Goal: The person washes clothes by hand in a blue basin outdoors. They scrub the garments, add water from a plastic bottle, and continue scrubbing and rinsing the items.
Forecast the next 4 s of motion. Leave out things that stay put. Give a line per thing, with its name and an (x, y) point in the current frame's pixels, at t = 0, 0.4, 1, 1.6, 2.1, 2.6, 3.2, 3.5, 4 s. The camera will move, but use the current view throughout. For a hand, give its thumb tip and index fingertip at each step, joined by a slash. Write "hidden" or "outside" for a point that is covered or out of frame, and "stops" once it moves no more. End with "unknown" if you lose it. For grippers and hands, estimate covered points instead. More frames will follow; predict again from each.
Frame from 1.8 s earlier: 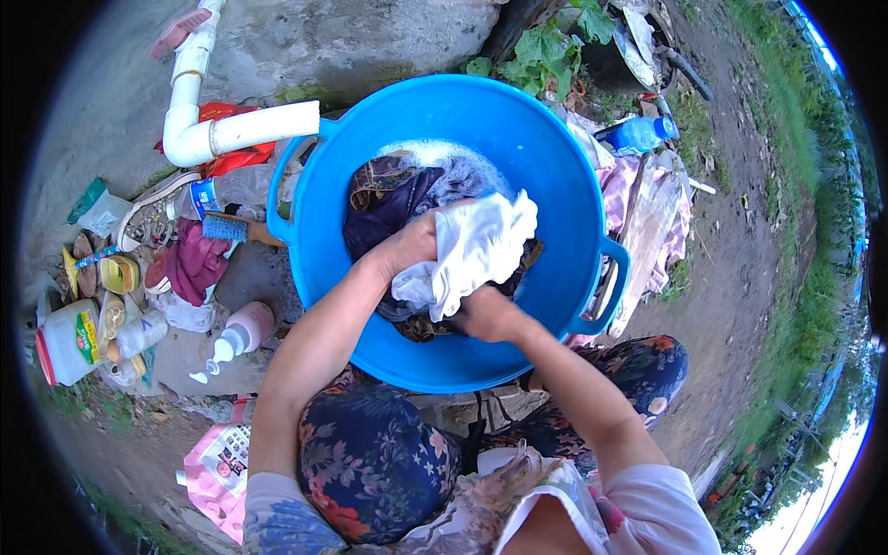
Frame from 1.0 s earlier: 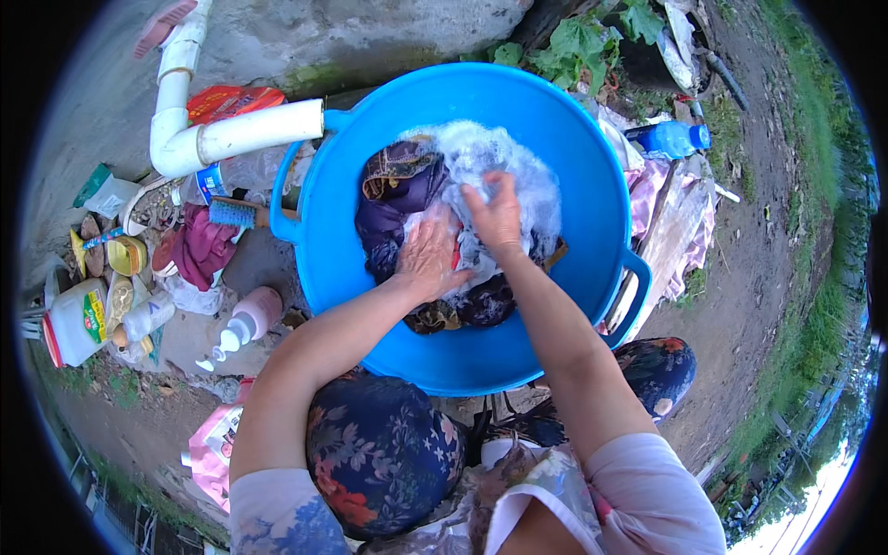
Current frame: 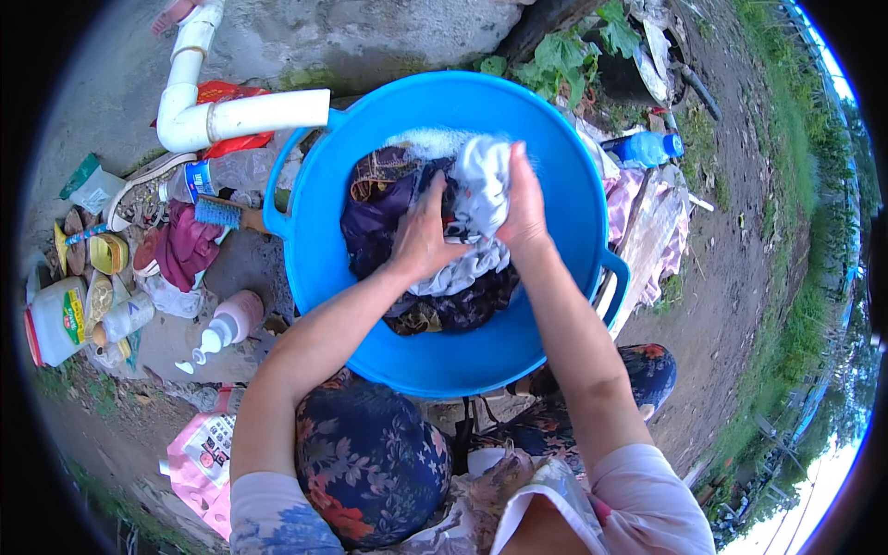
white garment with colorful print: (476, 208) (472, 245) (451, 237) (462, 229) (474, 251) (460, 246) (430, 245) (490, 223) (467, 249)
left hand: (470, 245)/(438, 176) (457, 281)/(452, 222) (439, 275)/(434, 232) (445, 256)/(437, 224) (459, 284)/(454, 223) (450, 283)/(435, 228) (440, 285)/(436, 229) (471, 255)/(454, 199) (452, 280)/(450, 224)
right hand: (512, 146)/(484, 154) (489, 244)/(502, 236) (431, 247)/(450, 243) (466, 175)/(477, 179) (487, 228)/(509, 219) (470, 231)/(475, 218) (437, 245)/(452, 239) (516, 167)/(509, 184) (474, 251)/(498, 238)

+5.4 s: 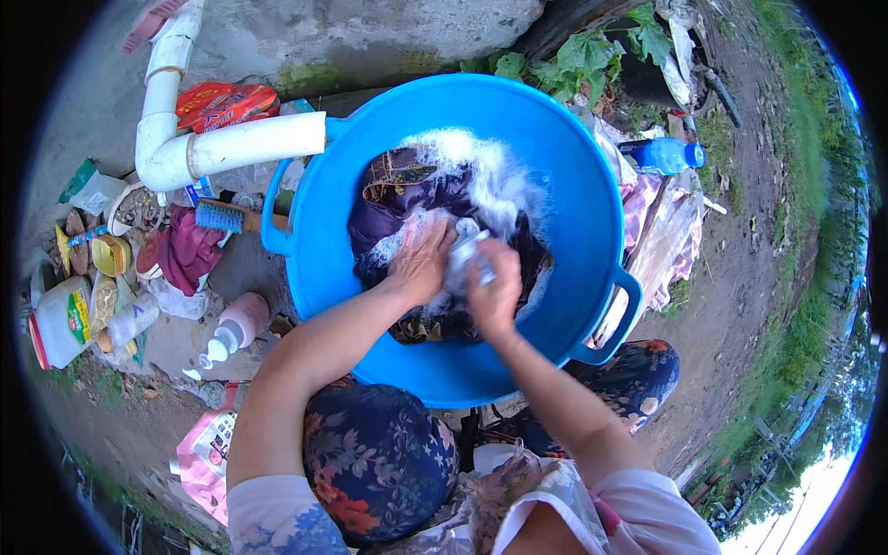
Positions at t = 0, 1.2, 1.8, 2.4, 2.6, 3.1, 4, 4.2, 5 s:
white garment with colorful print: (462, 257) (492, 249) (471, 239) (534, 245) (542, 260) (504, 249) (436, 243) (471, 249) (483, 271)
left hand: (441, 283)/(447, 228) (477, 249)/(479, 204) (464, 202)/(460, 213) (389, 148)/(419, 133) (438, 141)/(489, 115) (484, 304)/(473, 231) (447, 280)/(450, 236) (458, 296)/(448, 227) (471, 295)/(465, 234)
right hand: (467, 255)/(472, 243) (500, 207)/(504, 196) (524, 232)/(527, 212) (612, 241)/(593, 195) (640, 253)/(602, 218) (534, 183)/(542, 173) (439, 238)/(442, 230) (489, 216)/(493, 207) (492, 235)/(499, 227)

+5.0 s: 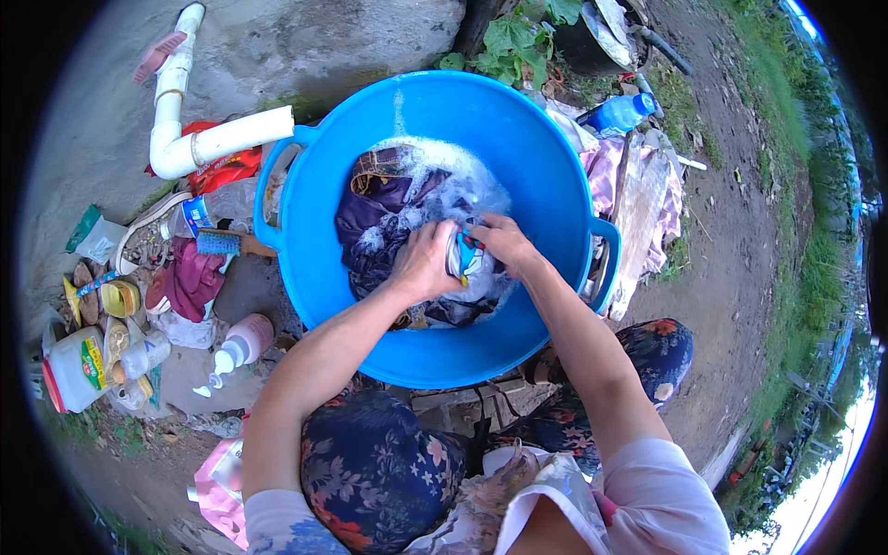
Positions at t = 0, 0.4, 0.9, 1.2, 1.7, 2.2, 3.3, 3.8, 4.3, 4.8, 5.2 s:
white garment with colorful print: (470, 261) (411, 184) (481, 229) (462, 239) (462, 225) (449, 239) (485, 211) (456, 227) (458, 223) (467, 208) (474, 227)
dark purple garment: (382, 229) (426, 271) (414, 228) (390, 214) stops
left hand: (463, 285)/(446, 229) (396, 189)/(389, 180) (464, 255)/(465, 217) (434, 258)/(434, 208) (443, 271)/(428, 215) (438, 268)/(426, 219) (462, 258)/(480, 236) (446, 273)/(438, 216) (446, 267)/(442, 215) (458, 243)/(430, 189) (457, 270)/(459, 216)
right hand: (471, 225)/(479, 220) (473, 278)/(470, 278) (481, 191)/(499, 193) (460, 244)/(474, 238) (459, 229)/(468, 222) (443, 244)/(450, 234) (481, 180)/(494, 171) (448, 207)/(464, 195) (458, 191)/(471, 191) (483, 161)/(478, 160) (472, 213)/(494, 190)

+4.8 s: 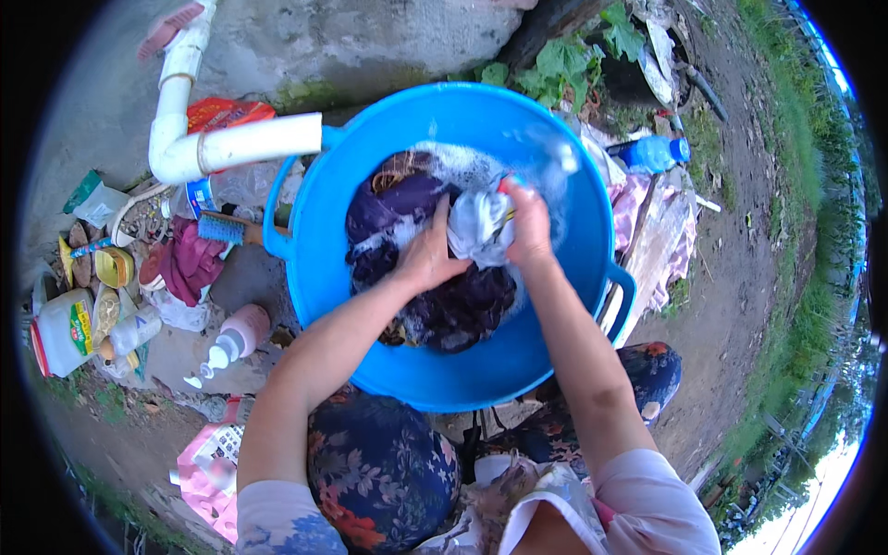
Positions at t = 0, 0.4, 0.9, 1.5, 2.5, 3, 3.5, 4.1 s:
white garment with colorful print: (480, 225) (483, 244) (467, 244) (459, 256) (492, 222) (438, 248) (505, 246) (469, 210)
left hand: (466, 259)/(444, 199) (461, 285)/(471, 232) (456, 277)/(451, 220) (440, 275)/(443, 228) (394, 178)/(385, 163) (411, 282)/(416, 263) (463, 223)/(463, 213) (447, 236)/(447, 220)
right hand: (505, 180)/(498, 176) (483, 228)/(509, 206) (476, 204)/(490, 199) (451, 257)/(461, 253) (575, 253)/(587, 235) (475, 270)/(480, 229) (581, 256)/(576, 202) (489, 247)/(495, 233)

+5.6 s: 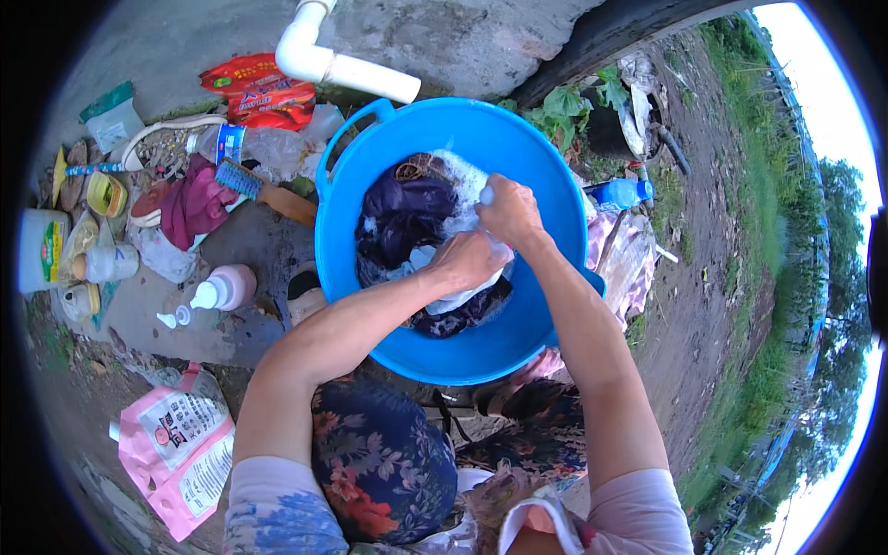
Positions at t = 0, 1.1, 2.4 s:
white garment with colorful print: (469, 247) (510, 222) (517, 235)
left hand: (505, 259)/(492, 248) (457, 225)/(482, 260) (471, 214)/(490, 220)
right hand: (477, 206)/(492, 191) (556, 201)/(545, 174) (517, 258)/(555, 221)

